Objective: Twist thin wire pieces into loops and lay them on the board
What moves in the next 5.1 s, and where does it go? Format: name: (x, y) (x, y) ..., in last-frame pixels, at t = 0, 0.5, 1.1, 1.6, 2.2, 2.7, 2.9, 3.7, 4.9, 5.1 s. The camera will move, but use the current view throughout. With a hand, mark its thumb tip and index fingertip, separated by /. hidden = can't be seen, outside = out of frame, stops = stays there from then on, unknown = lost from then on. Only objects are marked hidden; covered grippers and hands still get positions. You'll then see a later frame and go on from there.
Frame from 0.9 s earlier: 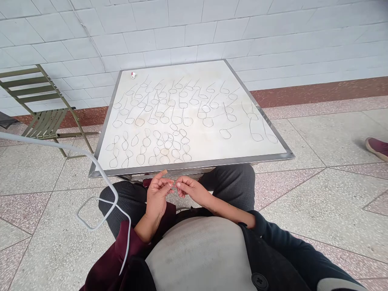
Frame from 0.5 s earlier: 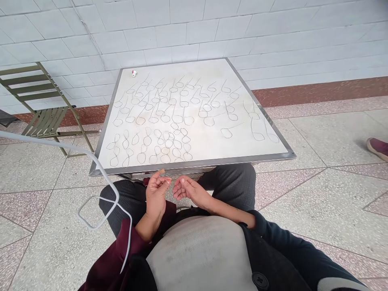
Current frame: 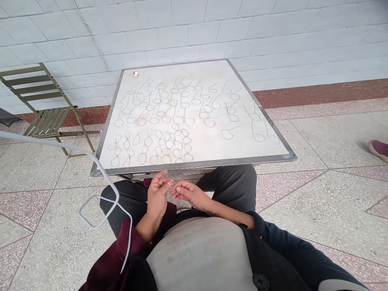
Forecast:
thin wire piece twisted into loops: (172, 184) (175, 182) (174, 178) (174, 178) (176, 178) (176, 180) (174, 182) (178, 184) (201, 151) (200, 149)
right hand: (179, 186)/(174, 190) (179, 185)/(179, 186) (181, 179)/(178, 180) (179, 183)/(178, 182) (179, 183)/(178, 185) (179, 184)/(177, 184) (177, 188)/(176, 182) (181, 186)/(179, 187) (207, 156)/(205, 156) (206, 153)/(204, 153)

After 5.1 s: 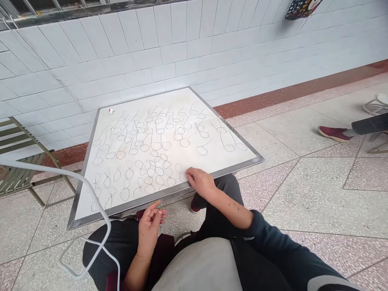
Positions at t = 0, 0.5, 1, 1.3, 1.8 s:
right hand: (188, 175)/(187, 176) (188, 175)/(187, 174) (192, 176)/(188, 176) (206, 157)/(204, 156) (210, 151)/(210, 151)

